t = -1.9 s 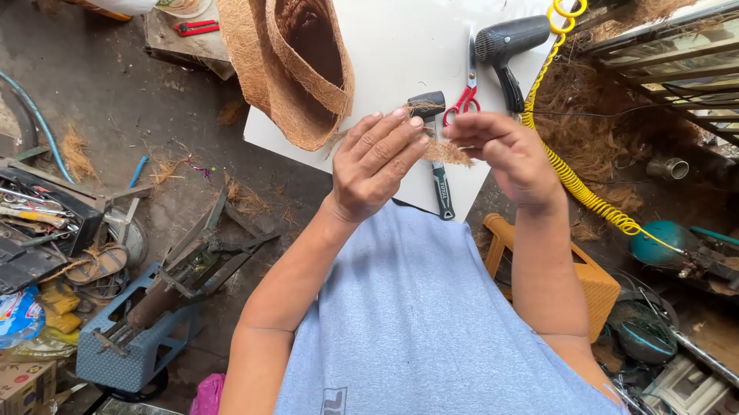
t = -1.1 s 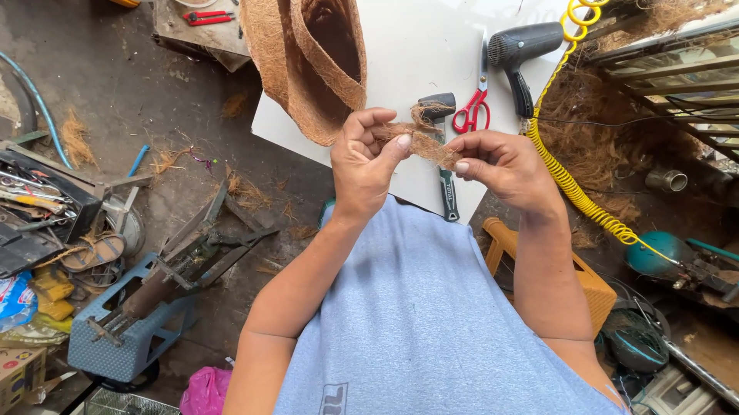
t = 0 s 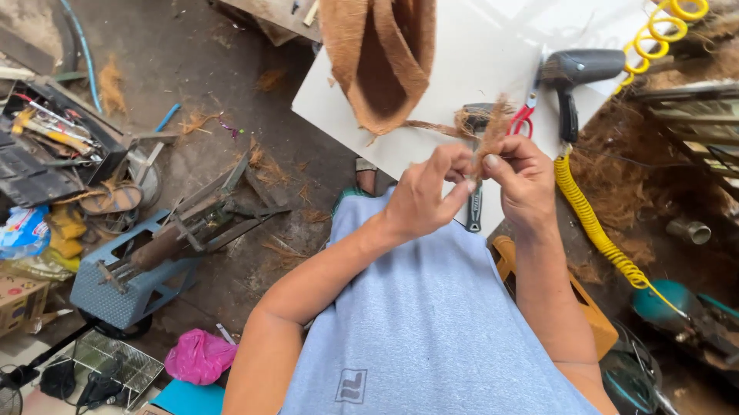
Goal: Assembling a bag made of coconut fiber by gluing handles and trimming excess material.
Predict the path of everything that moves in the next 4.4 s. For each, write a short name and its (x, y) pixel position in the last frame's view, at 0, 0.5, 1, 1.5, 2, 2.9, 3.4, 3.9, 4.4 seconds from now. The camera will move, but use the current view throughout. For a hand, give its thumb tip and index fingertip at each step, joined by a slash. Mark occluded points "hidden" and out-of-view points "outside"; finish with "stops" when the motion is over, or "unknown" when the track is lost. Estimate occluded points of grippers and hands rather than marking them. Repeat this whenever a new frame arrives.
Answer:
brown coconut fiber bag with handles: (379, 58) (379, 58) (345, 94) (347, 117) (379, 57) (377, 55) (382, 55) (361, 38) (364, 48)
short coconut fiber strip: (492, 136) (483, 140) (461, 143) (433, 126) (426, 88) (417, 53) (426, 47) (491, 127) (475, 152)
left hand: (471, 180)/(473, 155) (331, 95)/(327, 43) (358, 65)/(328, 61) (365, 76)/(340, 80) (382, 52)/(369, 41) (390, 40)/(374, 36) (393, 33)/(382, 28) (362, 111)/(357, 106) (427, 190)/(423, 168)
right hand: (486, 157)/(491, 151) (480, 151)/(485, 147) (462, 154)/(469, 145) (443, 139)/(441, 133) (447, 110)/(445, 106) (437, 67)/(441, 59) (446, 69)/(448, 70) (492, 130)/(500, 127) (480, 149)/(485, 146)

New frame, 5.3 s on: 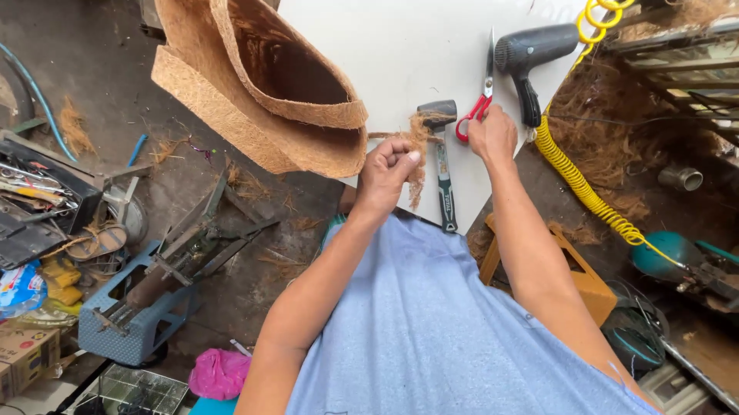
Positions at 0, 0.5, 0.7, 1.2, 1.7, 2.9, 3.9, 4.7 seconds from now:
brown coconut fiber bag with handles: (266, 86) (266, 86) (266, 86) (266, 86) (266, 86) (266, 86) (266, 86) (237, 169)
short coconut fiber strip: (417, 156) (439, 136) (447, 137) (456, 139) (452, 142) (453, 144) (418, 176) (322, 99)
red-handled scissors: (485, 97) (488, 106) (510, 148) (520, 181) (510, 179) (486, 122) (461, 140) (461, 140)
left hand: (418, 154)/(414, 147) (431, 146)/(435, 142) (435, 144)/(443, 138) (446, 141)/(454, 128) (443, 145)/(449, 131) (442, 135)/(433, 128) (399, 223)/(389, 213) (180, 121)/(183, 115)
right hand: (476, 124)/(484, 117) (489, 137)/(491, 128) (525, 177)/(522, 163) (532, 213)/(527, 197) (527, 215)/(525, 200) (486, 156)/(494, 143) (424, 180)/(423, 173) (330, 107)/(337, 104)

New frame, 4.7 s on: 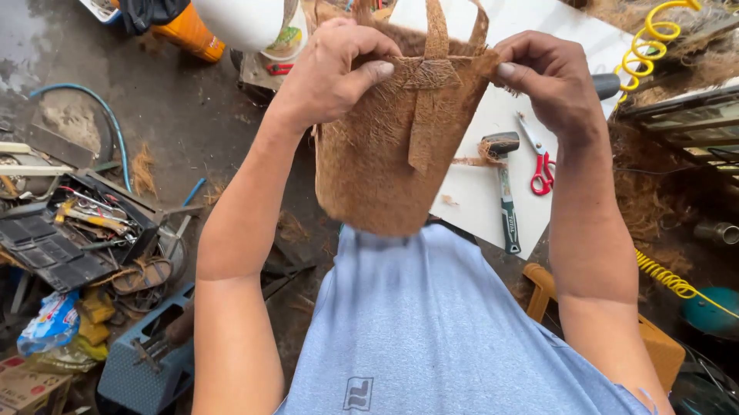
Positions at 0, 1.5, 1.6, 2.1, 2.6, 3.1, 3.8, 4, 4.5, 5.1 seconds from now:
brown coconut fiber bag with handles: (393, 133) (392, 147) (394, 146) (390, 151) (390, 152) (391, 151) (391, 148) (395, 144) (403, 143) (408, 143)
short coconut fiber strip: (490, 63) (490, 67) (489, 65) (420, 67) (422, 67) (419, 64) (449, 52) (474, 64) (470, 64) (465, 62)
left hand: (391, 69)/(395, 65) (377, 69)/(390, 64) (378, 68)/(392, 65) (389, 56)/(401, 65) (400, 69)/(403, 67) (398, 65)/(398, 67) (387, 72)/(398, 58) (373, 73)/(396, 64) (386, 73)/(409, 68) (451, 62)/(408, 60)
right hand: (497, 68)/(500, 68) (492, 67)/(492, 68) (492, 66)/(495, 65) (439, 63)/(438, 66) (446, 62)/(445, 65) (442, 69)/(439, 67) (462, 55)/(464, 54) (485, 66)/(487, 63) stops

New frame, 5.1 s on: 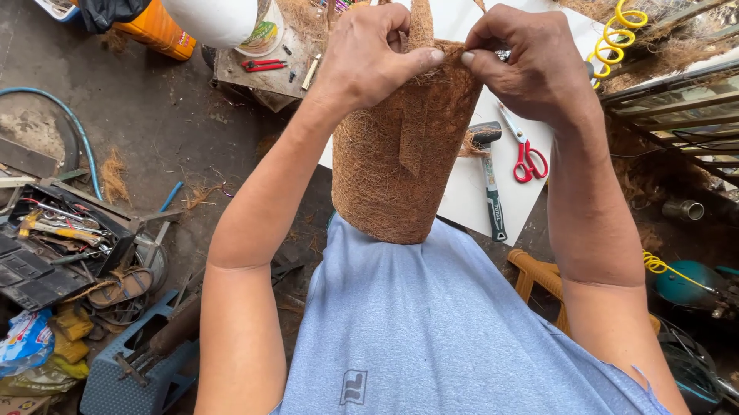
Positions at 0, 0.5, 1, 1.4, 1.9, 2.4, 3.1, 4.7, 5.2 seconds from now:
brown coconut fiber bag with handles: (398, 138) (404, 132) (409, 77) (381, 58) (361, 101) (356, 106) (371, 58) outside (414, 25)
short coconut fiber strip: (453, 54) (454, 55) (446, 37) (411, 25) (381, 43) (370, 41) (383, 37) (473, 35) (488, 78)
left hand: (438, 54)/(396, 53) (441, 64)/(394, 70) (417, 47)/(375, 49) (373, 40)/(346, 39) (334, 51)/(332, 48) (323, 38)/(323, 32) (366, 35)/(370, 31) (450, 60)/(457, 37) (462, 100)/(472, 79)
right hand: (473, 55)/(469, 54) (472, 59)/(471, 53) (471, 48)/(468, 26) (449, 28)/(441, 22) (422, 56)/(402, 36) (410, 55)/(410, 51) (400, 49)/(397, 41) unknown

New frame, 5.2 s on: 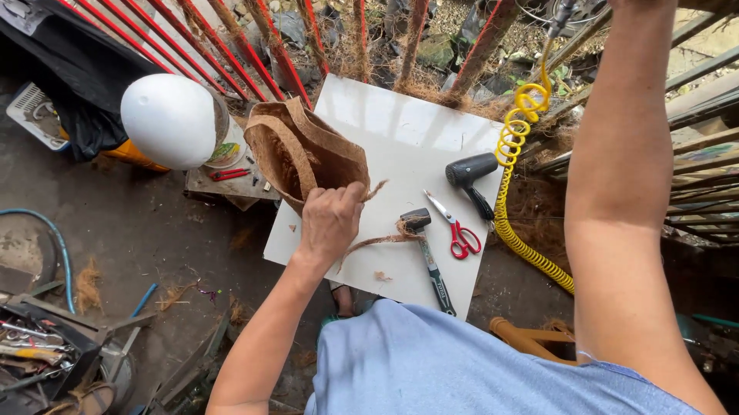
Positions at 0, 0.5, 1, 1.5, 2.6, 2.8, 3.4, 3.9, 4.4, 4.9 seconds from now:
brown coconut fiber bag with handles: (306, 159) (292, 152) (274, 155) (267, 158) (279, 161) (282, 161) (282, 158) (278, 158) (318, 154) (324, 156)
short coconut fiber strip: (374, 190) (333, 126) (291, 100) (289, 109) (297, 113) (300, 112) (304, 110) (330, 132) (395, 150) (395, 150)
green spray gun with metal cup: hidden (605, 51) (368, 179) (353, 184) (369, 136) (357, 152) (366, 144) (389, 142) (437, 166) (423, 191)
left hand: (359, 208)/(359, 193) (311, 144)/(318, 131) (283, 121)/(278, 110) (280, 124)/(280, 115) (286, 132)/(291, 125) (290, 129)/(296, 123) (289, 131)/(294, 125) (331, 173)/(314, 129) (355, 205)/(343, 184) (385, 182)/(367, 180)

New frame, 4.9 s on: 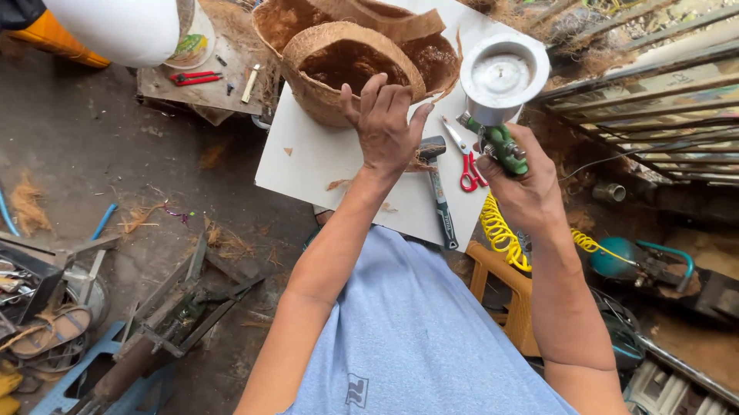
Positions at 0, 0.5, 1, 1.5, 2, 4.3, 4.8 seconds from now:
brown coconut fiber bag with handles: (356, 60) (352, 61) (355, 62) (354, 64) (353, 58) (387, 57) (405, 52)
green spray gun with metal cup: (497, 118) (492, 115) (509, 108) (495, 111) (531, 65) outside outside
left hand: (430, 102)/(410, 98) (422, 100)/(410, 106) (422, 102)/(410, 111) (421, 103)/(410, 112) (421, 107)/(407, 114) (404, 108)/(399, 101) (425, 97)/(425, 92)
right hand: (480, 159)/(490, 133) (477, 158)/(487, 132) (490, 148)/(501, 129) (485, 155)/(493, 129) (509, 107)/(521, 93) outside outside

